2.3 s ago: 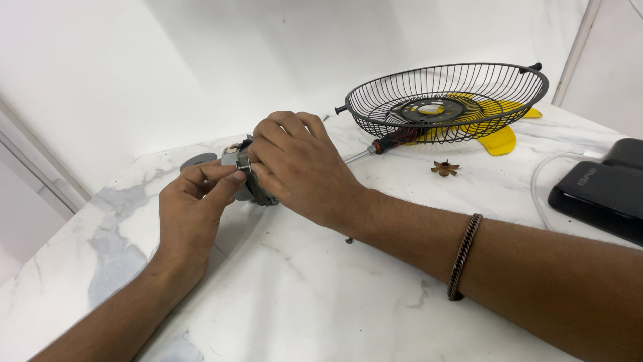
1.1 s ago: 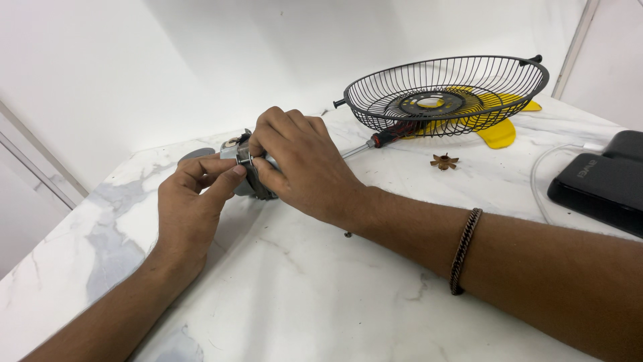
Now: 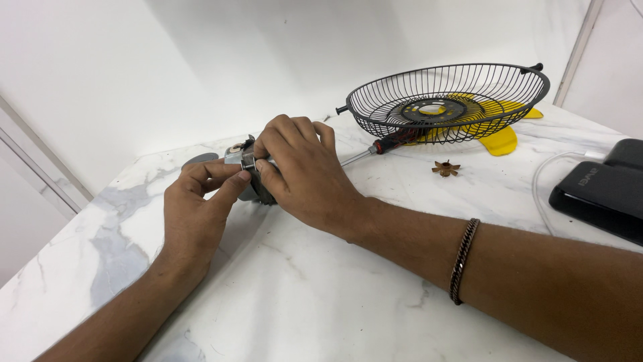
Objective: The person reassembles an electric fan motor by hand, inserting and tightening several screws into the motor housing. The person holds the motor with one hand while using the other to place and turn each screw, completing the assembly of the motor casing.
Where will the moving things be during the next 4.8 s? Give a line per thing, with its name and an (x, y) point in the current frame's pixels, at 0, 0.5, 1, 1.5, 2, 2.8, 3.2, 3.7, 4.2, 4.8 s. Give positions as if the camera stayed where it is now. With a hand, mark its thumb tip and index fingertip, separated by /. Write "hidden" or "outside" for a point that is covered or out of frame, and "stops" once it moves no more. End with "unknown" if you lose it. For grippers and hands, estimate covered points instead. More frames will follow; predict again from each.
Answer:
long silver screw: hidden hidden hidden hidden hidden hidden hidden (160, 275) (160, 275) (228, 236)
small metal screw: hidden hidden hidden hidden hidden hidden hidden (328, 208) (328, 208) (314, 209)
left hand: (244, 177)/(243, 175) (242, 175)/(240, 173) (241, 176)/(241, 173) (244, 173)/(241, 173) (219, 176)/(211, 159) (250, 194)/(236, 166) (244, 177)/(232, 174) (178, 147)/(186, 175) (169, 259)/(127, 279) (239, 225)/(222, 240)
right hand: (261, 167)/(262, 158) (261, 170)/(263, 163) (260, 169)/(259, 153) (261, 169)/(260, 156) (264, 167)/(266, 145) (282, 194)/(279, 128) (309, 143)/(306, 120) (326, 121)/(313, 126) (304, 140)/(302, 150) (326, 213)/(328, 206)

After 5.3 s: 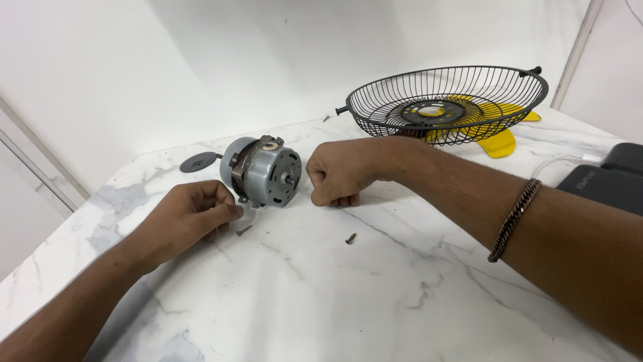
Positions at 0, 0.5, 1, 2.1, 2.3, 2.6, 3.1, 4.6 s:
left hand: (244, 210)/(233, 220) (260, 212)/(238, 209) (255, 208)/(238, 210) (223, 169)/(216, 189) (223, 169)/(217, 188) (224, 169)/(217, 187) (223, 169)/(217, 185) (230, 171)/(216, 165)
right hand: (322, 201)/(334, 195) (313, 181)/(321, 180) (313, 181)/(319, 181) (308, 178)/(304, 179) (310, 180)/(307, 180) (312, 164)/(304, 159) (311, 176)/(309, 175) (250, 241)/(260, 240)

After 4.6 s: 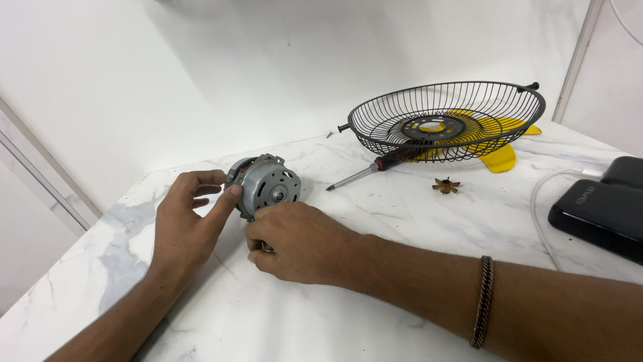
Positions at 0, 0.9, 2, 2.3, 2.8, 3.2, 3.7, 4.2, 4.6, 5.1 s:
gray electric fan motor: (263, 187) (260, 190) (263, 191) (261, 189) (263, 187) (258, 190) (256, 189) (260, 189) (258, 190) (243, 186)
left hand: (236, 190)/(224, 183) (230, 185)/(226, 181) (235, 184)/(230, 180) (233, 186)/(228, 177) (233, 187)/(229, 178) (226, 181)/(228, 175) (223, 183)/(226, 174) (226, 185)/(225, 177) (224, 185)/(226, 177) (209, 181)/(208, 178)
right hand: (256, 259)/(266, 257) (264, 255)/(284, 246) (283, 245)/(292, 242) (280, 249)/(287, 242) (261, 256)/(267, 255) (271, 262)/(271, 266) (272, 258)/(275, 248) (274, 257)/(277, 256) (268, 261)/(277, 259) (278, 249)/(286, 248)

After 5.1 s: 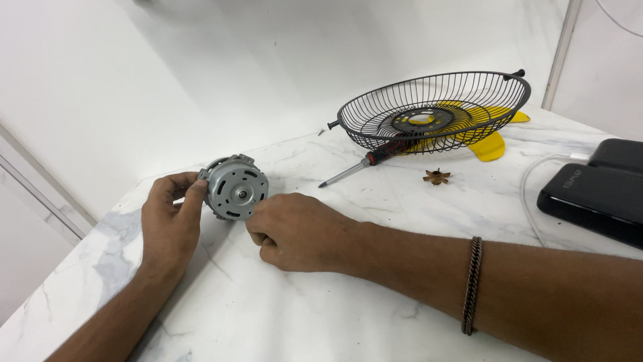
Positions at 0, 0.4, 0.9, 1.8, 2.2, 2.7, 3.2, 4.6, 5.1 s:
gray electric fan motor: (234, 187) (230, 184) (236, 181) (238, 189) (218, 193) (199, 188) (196, 188) (237, 180) (237, 179)
silver screw: (321, 132) (321, 132) (321, 132) (321, 132) (321, 132) hidden hidden (281, 188) (258, 184)
left hand: (199, 183)/(198, 181) (197, 178)/(201, 178) (205, 174)/(206, 175) (207, 186)/(202, 182) (184, 189)/(182, 187) (169, 184)/(161, 182) (164, 182)/(157, 182) (207, 174)/(200, 172) (208, 174)/(205, 170)
right hand: (271, 248)/(278, 248) (282, 225)/(278, 225) (294, 165)/(312, 143) (299, 169)/(308, 150) (289, 166)/(291, 151) (267, 154)/(264, 148) (266, 155)/(269, 140) (303, 186)/(291, 185) (272, 163)/(265, 158)

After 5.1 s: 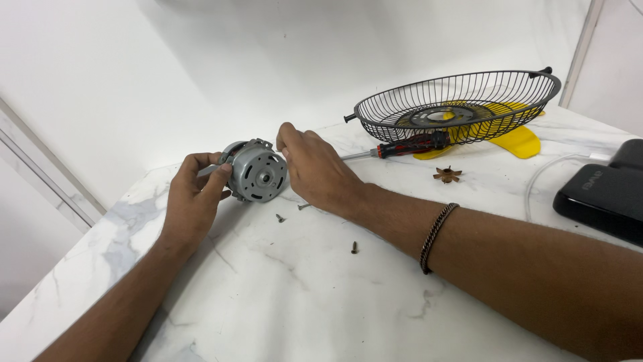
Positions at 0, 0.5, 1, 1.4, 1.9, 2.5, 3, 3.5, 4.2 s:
silver screw: (277, 173) (245, 162) (248, 162) (251, 163) (249, 166) (247, 164) (247, 160) stops
left hand: (227, 165)/(223, 161) (242, 170)/(226, 166) (246, 171)/(229, 166) (247, 171)/(230, 165) (248, 172)/(233, 167) (246, 170)/(238, 166) (235, 166)/(234, 168) stops
right hand: (290, 155)/(283, 150) (251, 169)/(231, 125) (248, 169)/(215, 115) (250, 171)/(245, 148) (256, 174)/(259, 168) (256, 166)/(263, 163) (260, 170)/(264, 165) (260, 171)/(266, 167) (262, 166)/(268, 161)

